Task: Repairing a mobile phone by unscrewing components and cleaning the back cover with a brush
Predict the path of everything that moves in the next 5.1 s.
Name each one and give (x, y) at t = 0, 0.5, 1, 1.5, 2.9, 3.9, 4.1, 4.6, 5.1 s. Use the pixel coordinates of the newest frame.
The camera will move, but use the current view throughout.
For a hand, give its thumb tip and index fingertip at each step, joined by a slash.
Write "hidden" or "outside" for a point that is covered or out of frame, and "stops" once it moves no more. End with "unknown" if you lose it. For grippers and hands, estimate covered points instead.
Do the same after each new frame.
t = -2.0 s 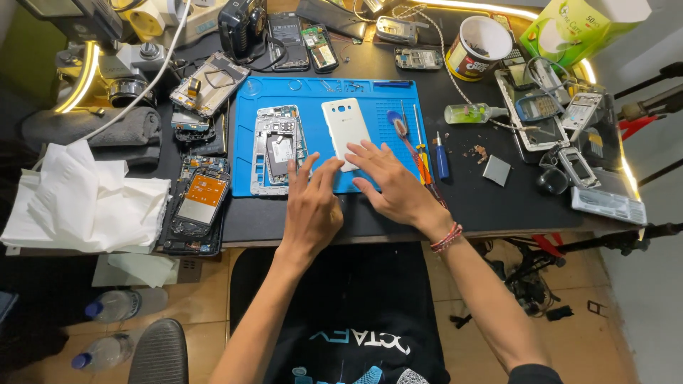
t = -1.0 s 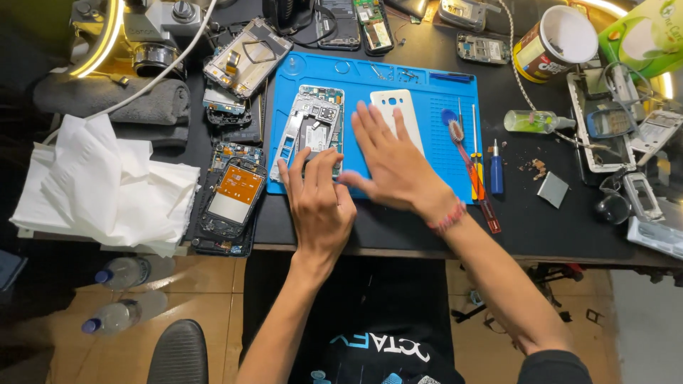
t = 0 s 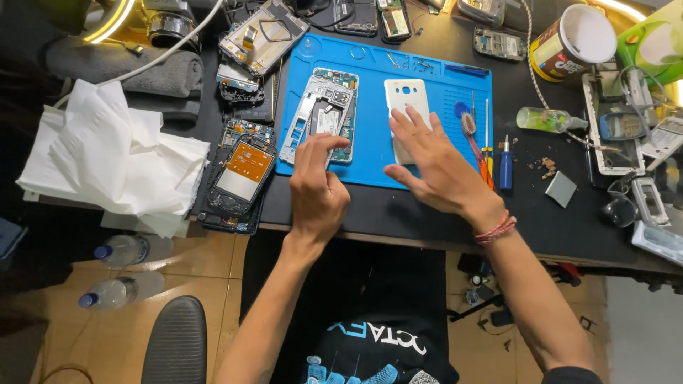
red-handled toothbrush: (482, 165) (482, 165) (482, 165) (482, 165) (482, 165) (482, 165) (482, 165) (487, 164) (511, 182)
left hand: (315, 176)/(347, 142) (311, 179)/(343, 153) (310, 178)/(341, 158) (307, 178)/(340, 159) (323, 179)/(355, 170) (375, 170)/(395, 151) (380, 171)/(399, 152) (392, 176)/(405, 166) (499, 168)/(478, 116)
right hand: (383, 172)/(386, 121) (380, 199)/(390, 143) (368, 265)/(356, 200) (342, 230)/(349, 159) (391, 201)/(403, 155) (424, 182)/(412, 173) (448, 178)/(436, 166) (482, 165)/(486, 149) (507, 185)/(509, 173)

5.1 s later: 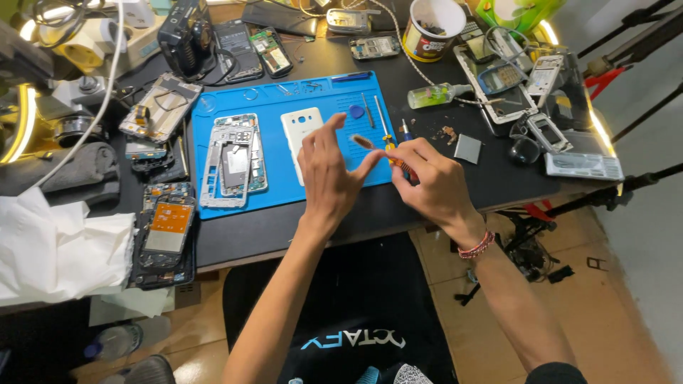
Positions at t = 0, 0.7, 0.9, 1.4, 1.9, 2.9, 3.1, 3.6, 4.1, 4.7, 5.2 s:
red-handled toothbrush: (396, 161) (464, 160) (457, 162) (409, 160) (413, 157) (404, 148) stops
white phone back cover: (304, 142) (304, 142) (304, 142) (304, 142) (311, 144) (303, 147) (303, 146) (304, 149) (308, 153) (261, 140) (240, 151)
silver phone midframe: (227, 165) (227, 165) (227, 165) (227, 165) (227, 165) (229, 156) (232, 154) (227, 139) (214, 134) (214, 134) hidden
left hand: (380, 152)/(342, 116) (376, 126)/(375, 114) (358, 137)/(359, 122) (341, 168)/(310, 128) (330, 177)/(314, 136) (256, 170)/(218, 128) (250, 167)/(219, 124) (250, 141)/(224, 111) (284, 140)/(276, 118) (226, 122)/(220, 101) (216, 133)/(203, 120)
right hand: (391, 165)/(385, 154) (459, 160)/(457, 152) (450, 161)/(448, 152) (399, 159)/(399, 148) (404, 154)/(406, 148) (304, 191)/(287, 114) (300, 192)/(282, 114) (300, 191)/(290, 111) (297, 185)/(290, 108) (239, 133)/(232, 89) (239, 135)/(245, 95)

